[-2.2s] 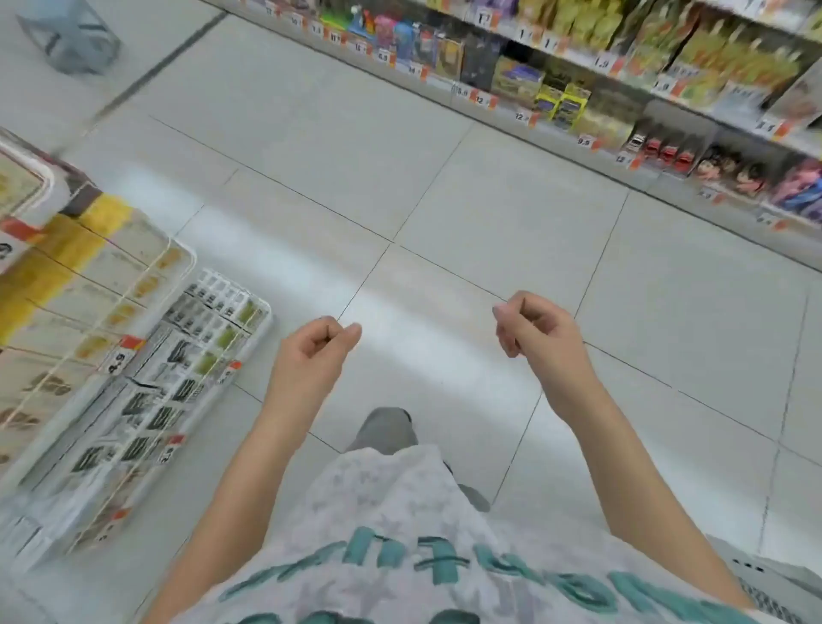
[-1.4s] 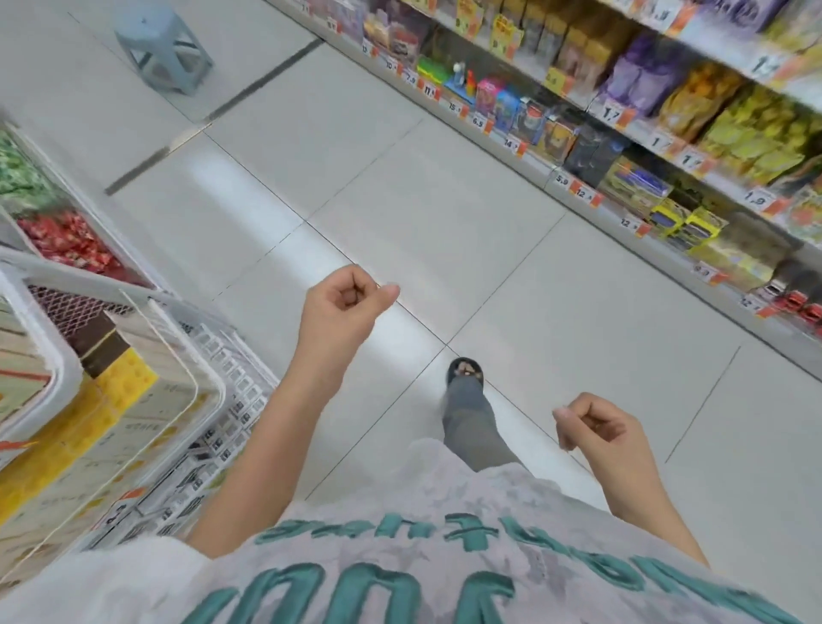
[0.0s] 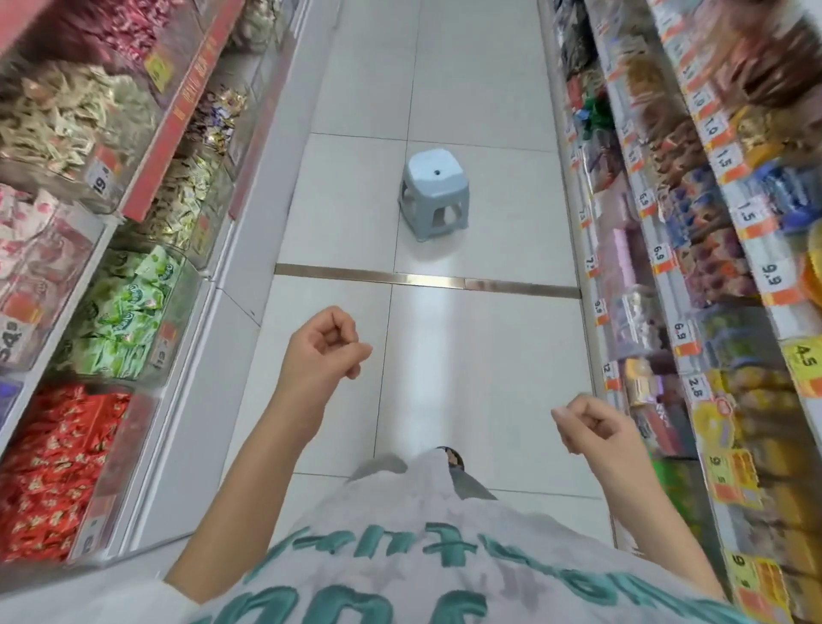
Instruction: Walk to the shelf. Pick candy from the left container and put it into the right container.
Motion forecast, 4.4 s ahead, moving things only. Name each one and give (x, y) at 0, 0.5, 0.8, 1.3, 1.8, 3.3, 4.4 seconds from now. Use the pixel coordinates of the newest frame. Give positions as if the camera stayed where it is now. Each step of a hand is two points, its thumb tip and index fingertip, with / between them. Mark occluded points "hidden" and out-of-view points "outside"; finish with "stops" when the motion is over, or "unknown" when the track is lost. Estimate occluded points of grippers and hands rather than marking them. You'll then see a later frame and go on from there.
left hand: (365, 351)/(347, 346) (299, 159)/(281, 148) (330, 23)/(318, 18) outside (257, 29)/(255, 29) (242, 120)/(241, 124) (235, 108)/(229, 110)
right hand: (546, 411)/(571, 441) (403, 62)/(420, 66) (411, 33)/(424, 43) outside outside (241, 106)/(224, 101) (234, 102)/(234, 105)

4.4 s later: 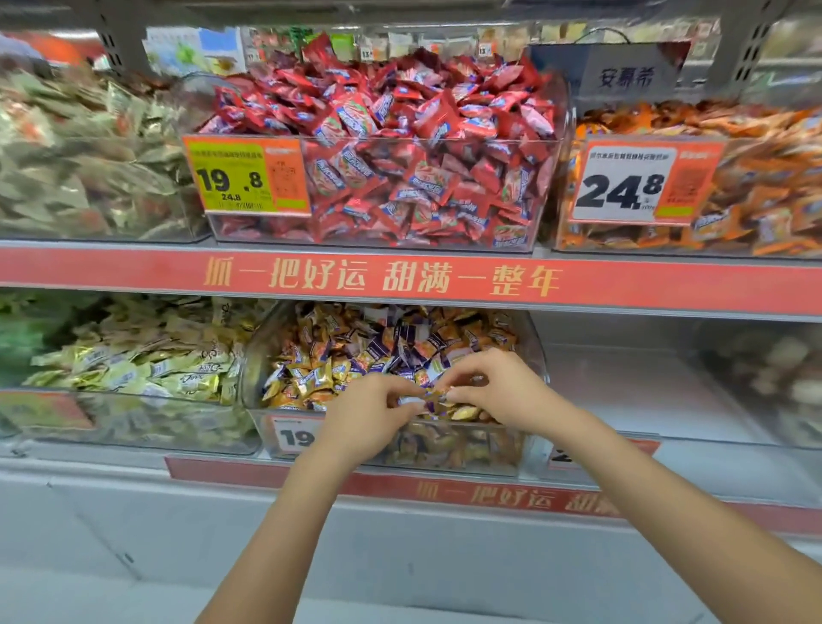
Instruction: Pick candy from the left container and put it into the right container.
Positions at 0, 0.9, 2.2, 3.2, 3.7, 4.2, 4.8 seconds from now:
gold-wrapped candy: (434, 394) (564, 396) hidden hidden hidden hidden hidden
gold-wrapped candy: hidden hidden (466, 414) (487, 373) (539, 379) hidden hidden
left hand: (426, 396)/(428, 387) (479, 409)/(491, 389) (449, 411)/(458, 403) (491, 387)/(481, 374) (448, 398)/(449, 404) (421, 369)/(423, 375) (425, 381)/(426, 391)
right hand: (442, 389)/(435, 392) (595, 387)/(574, 378) (469, 405)/(471, 406) (475, 383)/(464, 357) (498, 386)/(488, 372) (441, 436)/(450, 392) (430, 410)/(445, 410)

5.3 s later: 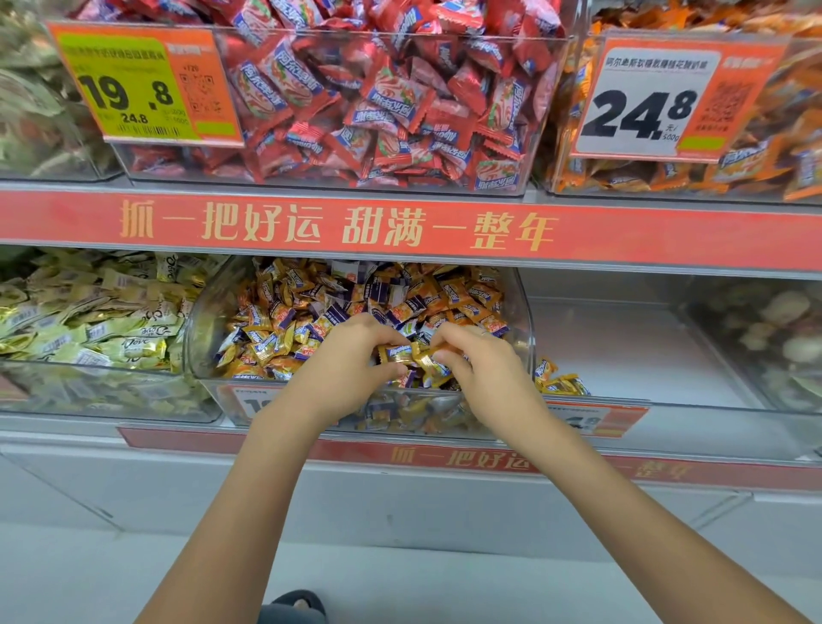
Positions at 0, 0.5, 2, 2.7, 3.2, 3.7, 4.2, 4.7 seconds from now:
gold-wrapped candy: (401, 352) (422, 318) hidden hidden hidden hidden hidden hidden
orange-gold wrapped candy: hidden (503, 318) (653, 357) stops
gold-wrapped candy: hidden hidden hidden hidden hidden (467, 336) (537, 317) hidden
left hand: (409, 360)/(409, 331) (427, 320)/(422, 304) (442, 379)/(456, 352) (435, 374)/(443, 361) (454, 348)/(472, 300) (468, 336)/(467, 320) (530, 349)/(501, 311) (455, 335)/(472, 284)
right hand: (434, 349)/(433, 356) (472, 302)/(461, 306) (463, 365)/(456, 368) (458, 397)/(448, 368) (560, 327)/(553, 325) (540, 329)/(536, 317) (535, 321)/(536, 298) (578, 346)/(570, 324)

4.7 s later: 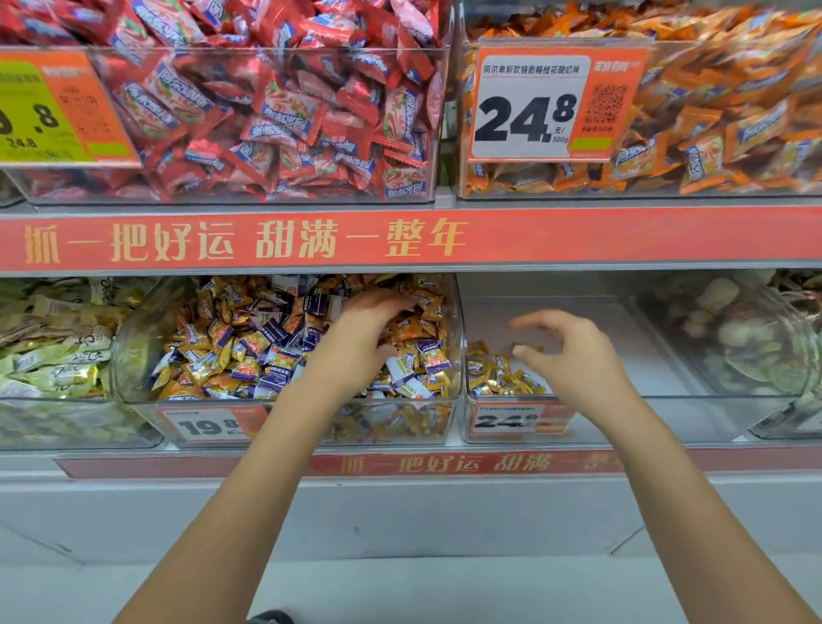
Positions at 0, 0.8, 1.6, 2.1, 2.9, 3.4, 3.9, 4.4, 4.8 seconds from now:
gold-wrapped candy: hidden (423, 342) (524, 348) (525, 349) (525, 349) (525, 349) (525, 349) hidden hidden
gold-wrapped candy: hidden hidden hidden (406, 333) (508, 308) hidden hidden hidden hidden
gold-wrapped candy: hidden hidden hidden hidden (363, 338) (396, 336) (408, 334) (485, 306) hidden
left hand: (397, 342)/(411, 290) (417, 329)/(409, 309) (407, 340)/(398, 333) (410, 339)/(406, 329) (397, 343)/(387, 326) (422, 342)/(403, 297) (432, 342)/(423, 304) (424, 334)/(431, 296) (387, 392)/(411, 356)
right hand: (514, 345)/(506, 323) (459, 326)/(454, 289) (529, 351)/(526, 331) (390, 364)/(389, 299) (494, 317)/(491, 296) (409, 362)/(404, 291) (415, 350)/(407, 329) (465, 321)/(479, 295) (495, 353)/(485, 353)

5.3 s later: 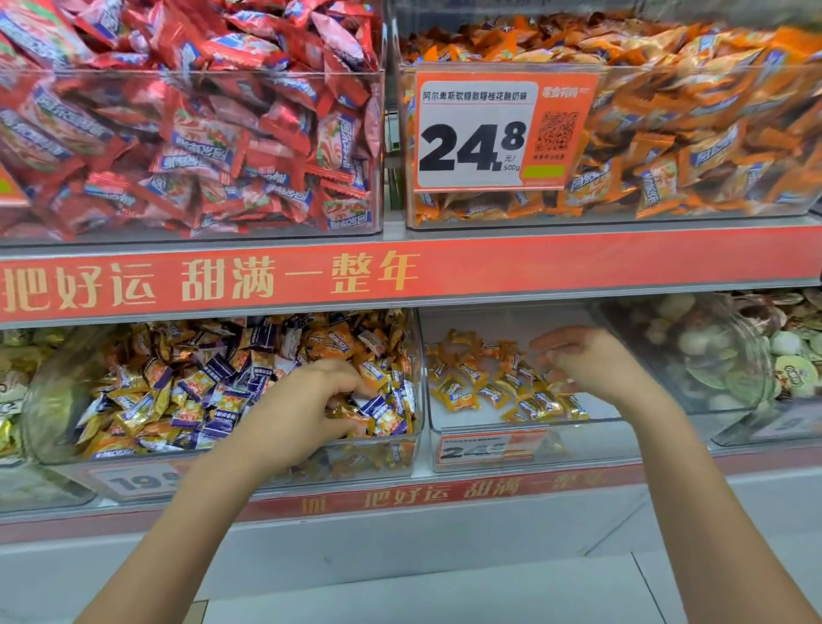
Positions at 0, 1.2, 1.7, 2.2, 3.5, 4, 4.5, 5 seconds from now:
orange-gold wrapped candy: hidden (348, 425) (443, 364) hidden hidden hidden hidden hidden
handful of orange-gold candies: hidden hidden hidden hidden hidden hidden (327, 335) (349, 349)
left hand: (367, 425)/(381, 390) (310, 423)/(314, 395) (280, 428)/(299, 413) (286, 381)/(281, 388) (276, 407)/(277, 399) (290, 385)/(294, 344) (292, 384)/(285, 339) (326, 363)/(314, 325)
right hand: (553, 352)/(529, 350) (335, 461)/(339, 420) (425, 358)/(408, 354) (314, 402)/(302, 365) (317, 391)/(321, 324) (277, 400)/(304, 334) (301, 347)/(308, 331) (315, 319)/(316, 323)

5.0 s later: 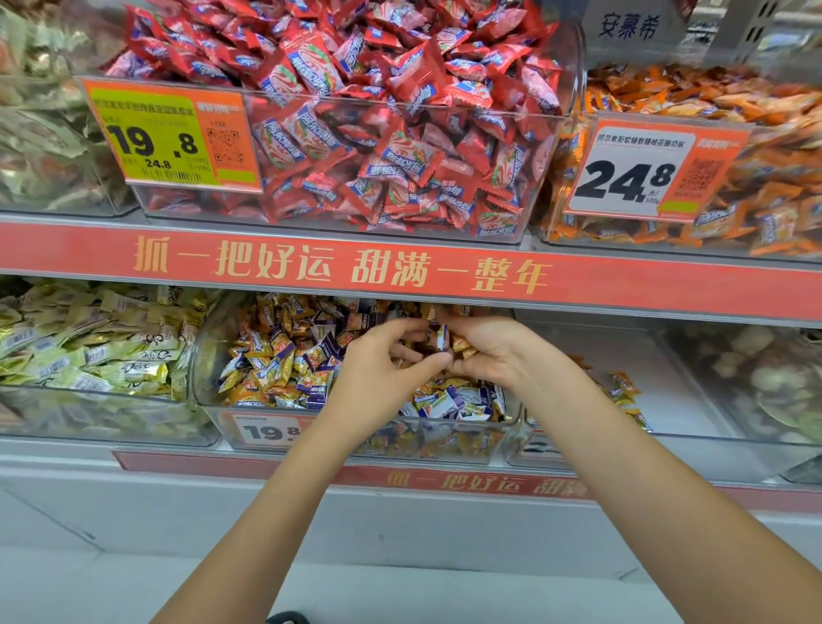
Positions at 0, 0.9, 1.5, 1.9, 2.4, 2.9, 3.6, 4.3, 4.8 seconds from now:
handful of orange-gold candies: (450, 342) (591, 365) hidden hidden hidden hidden hidden hidden hidden
small bunch of gold candies: hidden hidden hidden hidden (403, 364) (437, 346) hidden hidden hidden
left hand: (446, 350)/(432, 317) (392, 350)/(392, 339) (345, 344)/(346, 325) (400, 382)/(400, 350) (378, 368)/(377, 341) (408, 367)/(407, 337) (362, 384)/(379, 391) (391, 385)/(387, 356) (401, 356)/(393, 334)
right hand: (424, 312)/(420, 316) (571, 346)/(570, 349) (461, 354)/(449, 345) (390, 400)/(394, 327) (385, 382)/(387, 375) (423, 324)/(419, 322) (450, 364)/(438, 354) (393, 352)/(391, 339) (406, 333)/(396, 316)

